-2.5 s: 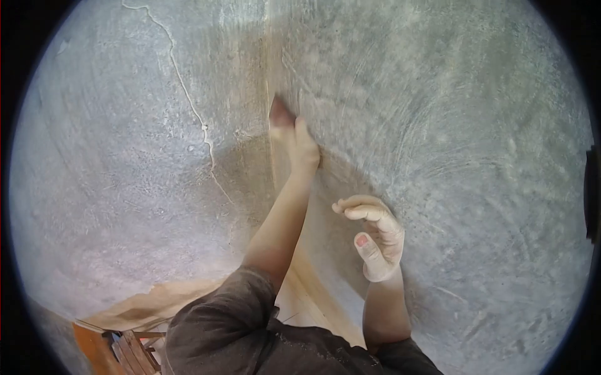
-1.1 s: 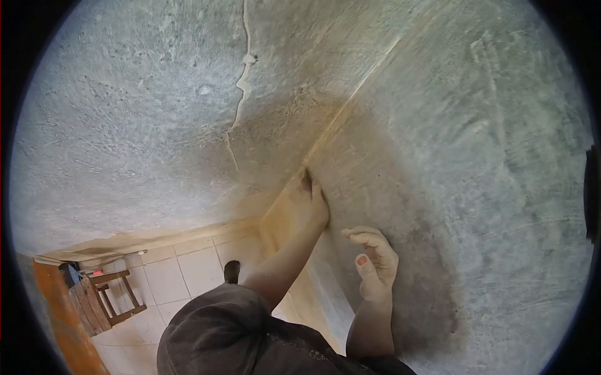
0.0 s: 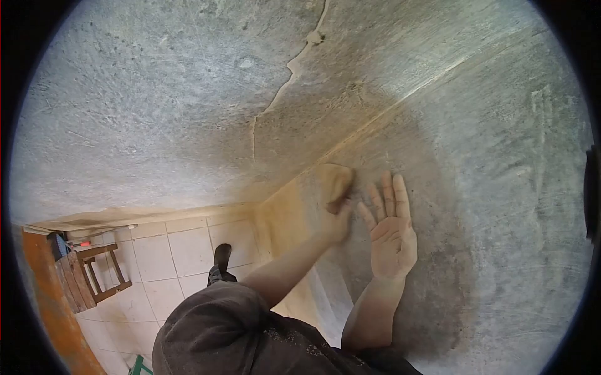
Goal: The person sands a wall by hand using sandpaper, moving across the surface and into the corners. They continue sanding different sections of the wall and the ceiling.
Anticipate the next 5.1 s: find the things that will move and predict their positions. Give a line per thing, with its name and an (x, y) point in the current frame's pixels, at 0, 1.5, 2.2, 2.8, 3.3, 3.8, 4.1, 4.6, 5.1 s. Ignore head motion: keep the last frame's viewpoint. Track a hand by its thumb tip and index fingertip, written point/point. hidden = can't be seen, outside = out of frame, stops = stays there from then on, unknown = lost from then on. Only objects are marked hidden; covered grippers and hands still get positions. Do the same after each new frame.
folded reddish-brown sandpaper: (336, 185) (311, 187) (375, 161) (420, 119) (389, 163) (353, 173) (507, 97) (410, 149) (354, 168)
left hand: (344, 199)/(338, 175) (324, 192)/(321, 183) (397, 165)/(386, 134) (425, 158)/(418, 119) (413, 167)/(414, 132) (370, 191)/(369, 158) (505, 150)/(518, 108) (429, 169)/(430, 125) (371, 190)/(369, 166)
right hand: (409, 220)/(396, 177) (429, 263)/(400, 217) (450, 297)/(418, 249) (464, 318)/(438, 267) (455, 308)/(424, 259) (446, 296)/(414, 249) (471, 290)/(438, 239) (458, 286)/(429, 233) (443, 289)/(418, 239)

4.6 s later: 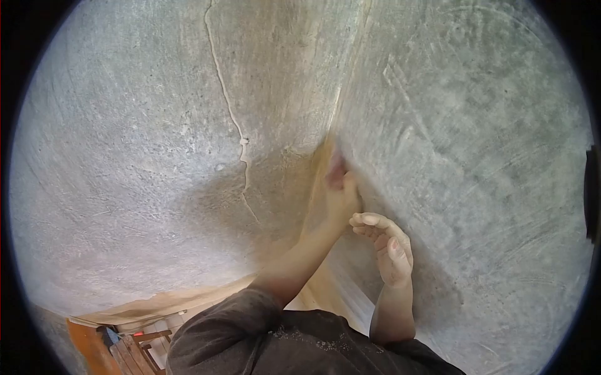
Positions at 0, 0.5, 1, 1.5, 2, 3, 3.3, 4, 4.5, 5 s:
folded reddish-brown sandpaper: (335, 170) (326, 200) (325, 200) (325, 198) (308, 208) (298, 170) (306, 146) (304, 181) (301, 187) (303, 189)
left hand: (353, 175)/(344, 146) (345, 210)/(339, 194) (342, 204)/(334, 185) (335, 207)/(329, 182) (299, 206)/(303, 200) (248, 211)/(257, 198) (214, 207)/(238, 197) (217, 213)/(240, 207) (224, 209)/(248, 201) (219, 216)/(245, 207)
right hand: (395, 241)/(363, 216) (383, 248)/(358, 224) (386, 255)/(363, 232) (379, 248)/(359, 225) (299, 224)/(306, 192) (256, 181)/(287, 155) (264, 162)/(305, 133) (272, 189)/(306, 167) (293, 188)/(306, 172) (290, 194)/(302, 177)

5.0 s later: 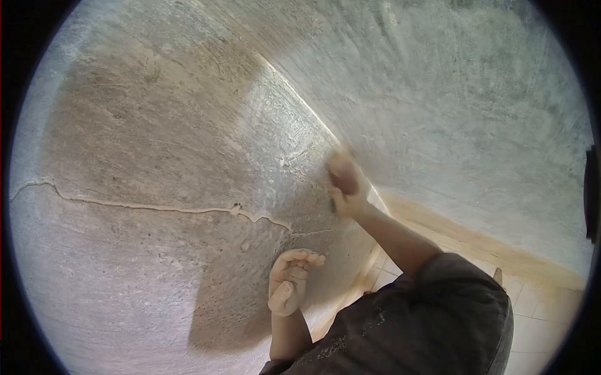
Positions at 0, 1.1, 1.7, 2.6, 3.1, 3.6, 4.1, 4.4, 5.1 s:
folded reddish-brown sandpaper: (343, 171) (359, 184) (368, 196) (346, 186) (305, 136) (282, 86) (304, 102) (230, 68) (242, 104)
left hand: (287, 288)/(304, 253) (300, 270)/(314, 237) (296, 267)/(311, 226) (305, 265)/(327, 229) (295, 291)/(317, 240) (311, 308)/(313, 234) (296, 313)/(263, 221) (182, 266)/(70, 219) unknown
right hand: (336, 186)/(331, 162) (348, 195)/(351, 174) (360, 201)/(367, 185) (334, 199)/(344, 184) (292, 174)/(303, 131) (265, 177)/(257, 87) (279, 183)/(268, 86) (222, 167)/(187, 87) (222, 182)/(190, 107)

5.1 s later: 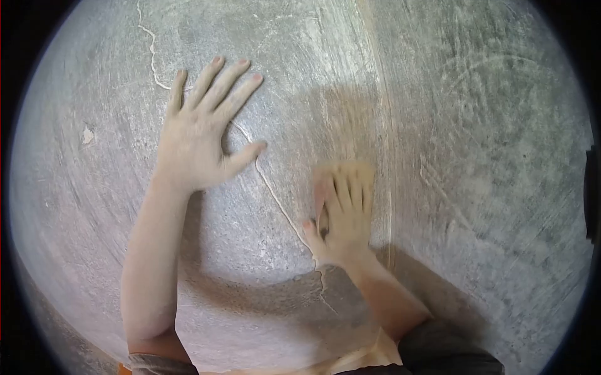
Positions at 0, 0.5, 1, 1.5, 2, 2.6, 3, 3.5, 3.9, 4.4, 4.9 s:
folded reddish-brown sandpaper: (342, 191) (328, 154) (211, 68) (94, 92) (62, 80) (37, 168) (36, 135) (40, 172) (58, 191) (99, 174) (176, 195)
left hand: (261, 137)/(258, 75) (254, 68)/(260, 19) (160, 70)/(147, 27) (83, 150)/(63, 119) (60, 198)/(42, 177) (54, 232)/(39, 223) (71, 266)/(55, 255) (101, 293)/(82, 282) (103, 290)/(82, 277) (103, 283)/(80, 265) (112, 280)/(89, 257)
right hand: (309, 213)/(323, 175) (300, 175)/(316, 129) (200, 112)/(189, 61) (105, 109)/(77, 99) (67, 97)/(55, 78) (43, 185)/(41, 171) (43, 154)/(33, 131) (49, 189)/(38, 173) (66, 205)/(56, 188) (108, 193)/(94, 160) (176, 224)/(162, 185)

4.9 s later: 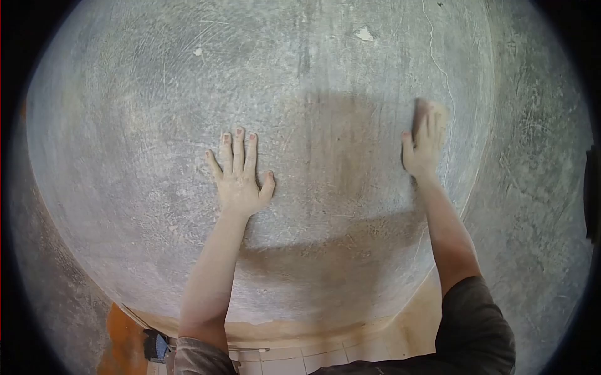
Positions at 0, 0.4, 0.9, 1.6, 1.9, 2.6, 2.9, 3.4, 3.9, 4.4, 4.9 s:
folded reddish-brown sandpaper: (427, 119) (392, 163) (375, 177) (376, 190) (290, 213) (361, 247) (352, 206) (304, 229) (255, 236) (268, 245) (281, 237)
left hand: (265, 172)/(249, 135) (309, 156)/(288, 121) (330, 180)/(325, 148) (254, 216)/(239, 191) (252, 228)/(237, 204) (282, 241)/(274, 218) (271, 263)/(256, 249) (268, 264)/(240, 242) (248, 275)/(215, 257) (253, 277)/(213, 261) (258, 281)/(218, 263)
right hand: (403, 136)/(412, 108) (388, 182)/(381, 157) (374, 197)/(368, 174) (345, 198)/(384, 178) (265, 235)/(279, 207) (333, 250)/(363, 234) (318, 228)/(336, 203) (267, 255)/(283, 228) (221, 258)/(237, 236) (235, 263)/(250, 249) (254, 252)/(265, 235)

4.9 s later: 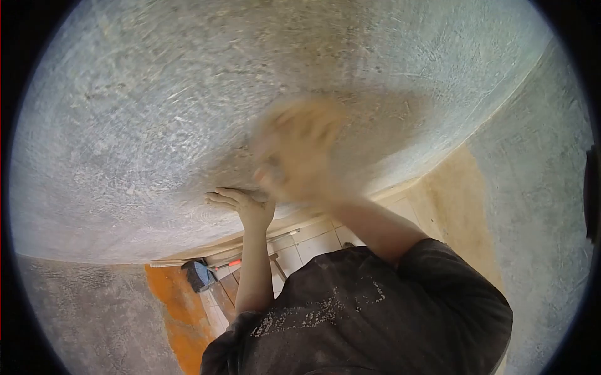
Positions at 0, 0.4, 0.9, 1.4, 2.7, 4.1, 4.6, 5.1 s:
folded reddish-brown sandpaper: (299, 127) (391, 130) (365, 154) (347, 187) (362, 185) (403, 181) (414, 174) hidden
left hand: (275, 187)/(215, 188) (278, 193)/(221, 187) (293, 230)/(285, 204) (275, 220)/(278, 208) (322, 201)/(317, 206) (363, 185)/(355, 196) (371, 185)/(365, 192) (373, 190)/(365, 191)
right hand: (261, 168)/(270, 131) (334, 148)/(337, 149) (322, 163)/(335, 150) (339, 171)/(343, 173) (356, 180)/(365, 184) (409, 180)/(397, 183) (413, 172)/(409, 175) unknown

